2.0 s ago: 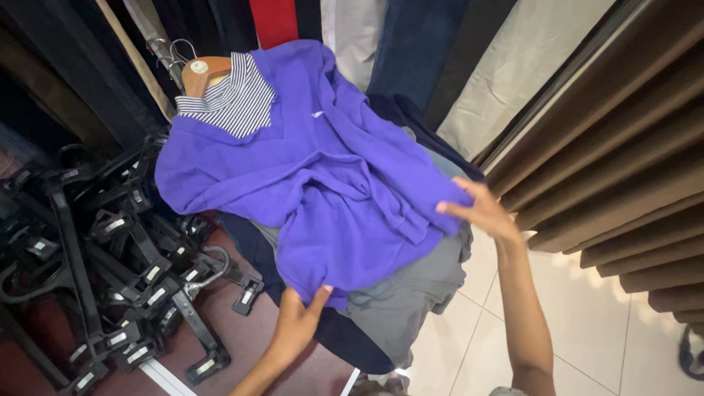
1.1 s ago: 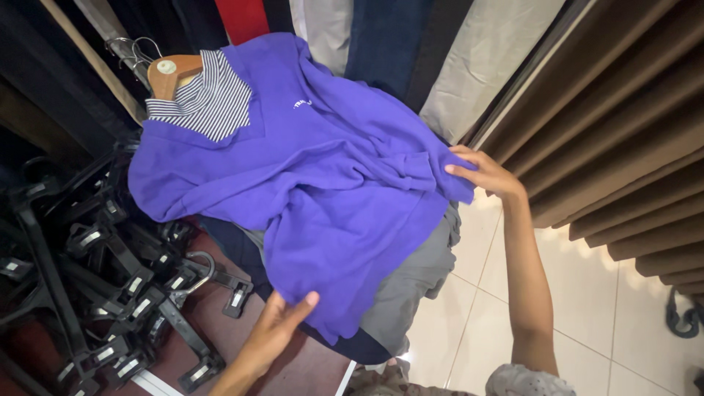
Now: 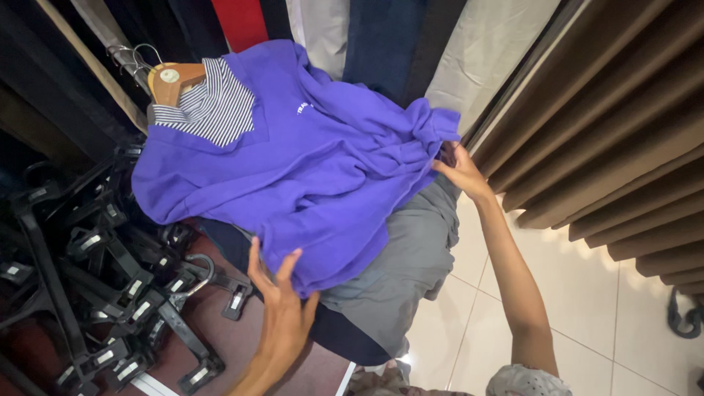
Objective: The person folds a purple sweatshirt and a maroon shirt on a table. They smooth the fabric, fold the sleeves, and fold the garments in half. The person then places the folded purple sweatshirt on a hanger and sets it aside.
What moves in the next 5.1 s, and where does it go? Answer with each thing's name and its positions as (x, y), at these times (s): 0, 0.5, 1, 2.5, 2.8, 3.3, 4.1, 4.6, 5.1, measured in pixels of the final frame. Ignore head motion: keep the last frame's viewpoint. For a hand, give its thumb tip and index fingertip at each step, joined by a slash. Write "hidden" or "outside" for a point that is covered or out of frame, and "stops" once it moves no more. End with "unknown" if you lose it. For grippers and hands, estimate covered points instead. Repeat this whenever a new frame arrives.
purple sweatshirt with striped collar on a wooden hanger: (303, 167) (319, 173) (318, 184) (303, 201) (303, 202) (304, 202) (308, 201) (306, 195) (306, 193)
left hand: (308, 290)/(300, 259) (312, 312)/(304, 296) (363, 345)/(365, 327) (239, 286)/(248, 244) (203, 247)/(203, 224) (169, 232)/(176, 225) (173, 176)/(168, 172) (238, 196)/(228, 182) (307, 244)/(300, 199)
right hand: (433, 165)/(438, 135) (516, 123)/(514, 113) (471, 152)/(472, 150) (439, 185)/(437, 185) (385, 233)/(387, 221) (396, 210)/(397, 213) (414, 211)/(419, 206) (392, 141)/(400, 121) (403, 132)/(407, 118)

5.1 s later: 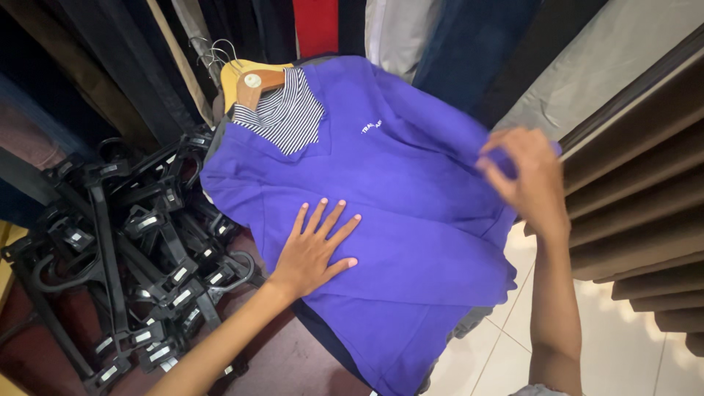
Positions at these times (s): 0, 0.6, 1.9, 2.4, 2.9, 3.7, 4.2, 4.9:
purple sweatshirt with striped collar on a wooden hanger: (365, 211) (363, 213) (372, 208) (370, 203) (361, 205) (361, 196) (361, 192) (355, 200)
left hand: (356, 261)/(357, 215) (352, 260)/(355, 216) (227, 175)/(211, 163) (228, 171)/(210, 148) (227, 153)/(199, 131) (378, 104)/(384, 80) (379, 82)/(369, 64) (363, 205)/(365, 177)
right hand: (479, 167)/(487, 154) (400, 154)/(404, 144) (318, 81)/(313, 63) (320, 75)/(316, 56) (341, 85)/(332, 67) (412, 116)/(416, 101) (445, 101)/(444, 92) (421, 136)/(422, 142)

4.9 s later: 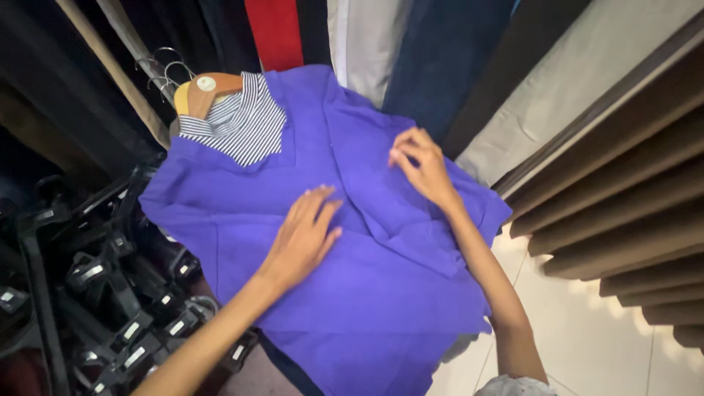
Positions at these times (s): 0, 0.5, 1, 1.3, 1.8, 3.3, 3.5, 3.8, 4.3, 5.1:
purple sweatshirt with striped collar on a wooden hanger: (330, 225) (329, 243) (323, 251) (329, 254) (333, 252) (293, 280) (285, 278) (279, 260) (271, 236) outside
left hand: (338, 232)/(337, 202) (365, 351)/(374, 297) (358, 340)/(382, 297) (369, 337)/(389, 306) (358, 346)/(366, 309) (205, 229)/(181, 207) (165, 224)/(128, 208) (161, 219)/(127, 209) (154, 207)/(127, 195) (78, 344)/(41, 334)
right hand: (393, 155)/(394, 161) (475, 238)/(484, 221) (432, 345)/(419, 298) (415, 339)/(415, 306) (427, 365)/(434, 345) (344, 175)/(350, 160) (302, 150)/(303, 131) (263, 113)/(248, 84) (269, 103)/(255, 88) (155, 184)/(140, 167)

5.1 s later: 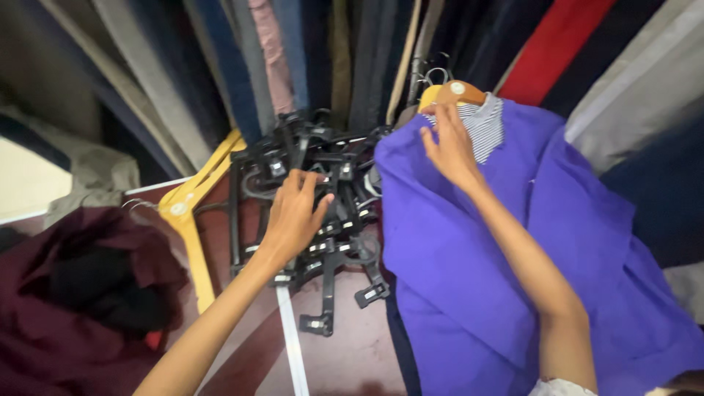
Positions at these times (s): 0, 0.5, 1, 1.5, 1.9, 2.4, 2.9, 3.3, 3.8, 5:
maroon shirt: (66, 314) (66, 314) (66, 314) outside outside outside outside outside (108, 369) (175, 322)
left hand: (330, 198)/(321, 177) (248, 259)/(231, 239) (156, 299)/(139, 287) (48, 366)/(55, 328) (56, 348)/(50, 342) (116, 275)/(105, 266) (171, 272)/(169, 255) (86, 339)/(77, 286) (152, 373)/(118, 315) (259, 279)/(206, 223)
right hand: (425, 130)/(427, 113) (320, 194)/(318, 176) (226, 262)/(217, 244) (148, 340)/(139, 302) (124, 347)/(138, 333) (205, 224)/(195, 223) (200, 295)/(219, 224) (227, 260)/(225, 223) (289, 176)/(277, 155) (272, 207)/(254, 188)

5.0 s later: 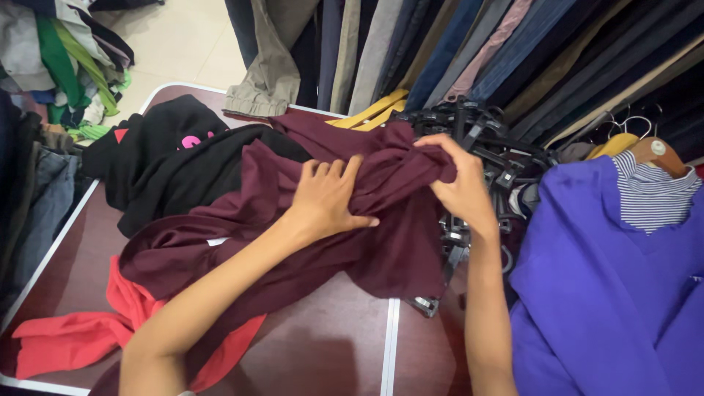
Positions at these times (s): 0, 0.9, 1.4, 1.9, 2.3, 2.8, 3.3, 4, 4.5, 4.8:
maroon shirt: (313, 225) (344, 231) (347, 232) (377, 243) (397, 242) (406, 245) (387, 244) (388, 231) (406, 234) (397, 236)
black garment with pink print: (192, 160) (193, 165) (176, 165) (164, 156) (198, 144) stops
red garment: (127, 319) (127, 319) (102, 293) (113, 284) (162, 261) stops
left hand: (375, 226)/(356, 154) (300, 218)/(308, 195) (241, 238)/(274, 205) (274, 233)/(275, 189) (353, 194)/(361, 152) (375, 144)/(377, 137) (308, 125)/(318, 118) (251, 121)/(255, 116) (307, 147)/(306, 125) (266, 203)/(277, 167)
right hand: (425, 170)/(421, 145) (375, 181)/(350, 156) (329, 226)/(322, 212) (391, 282)/(379, 271) (433, 257)/(418, 240) (432, 206)/(445, 167) (412, 240)/(408, 218) (520, 201)/(519, 179) (526, 188)/(529, 168) (508, 233)/(521, 228)

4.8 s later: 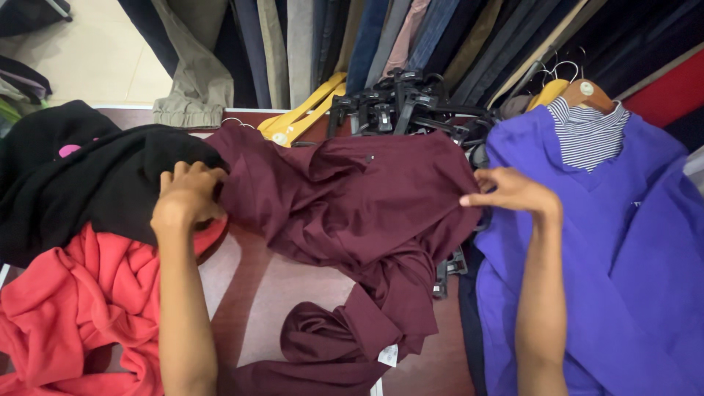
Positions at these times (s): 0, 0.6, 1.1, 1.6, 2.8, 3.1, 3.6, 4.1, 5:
maroon shirt: (357, 225) (361, 219) (343, 221) (345, 235) (320, 228) (333, 217) (329, 215) (320, 227) (317, 241)
left hand: (220, 219)/(225, 179) (238, 161)/(238, 148) (183, 150)/(156, 141) (176, 217)/(171, 175) (274, 292)/(255, 286) (275, 281)/(241, 254) (274, 250)/(243, 235) (229, 241)/(213, 212) (259, 157)/(240, 133)
right hand: (466, 200)/(479, 192) (482, 162)/(473, 134) (489, 159)/(488, 143) (487, 221)/(494, 211) (425, 250)/(432, 238) (478, 204)/(468, 181) (467, 206)/(485, 176) (417, 239)/(409, 229) (420, 167)/(449, 153)

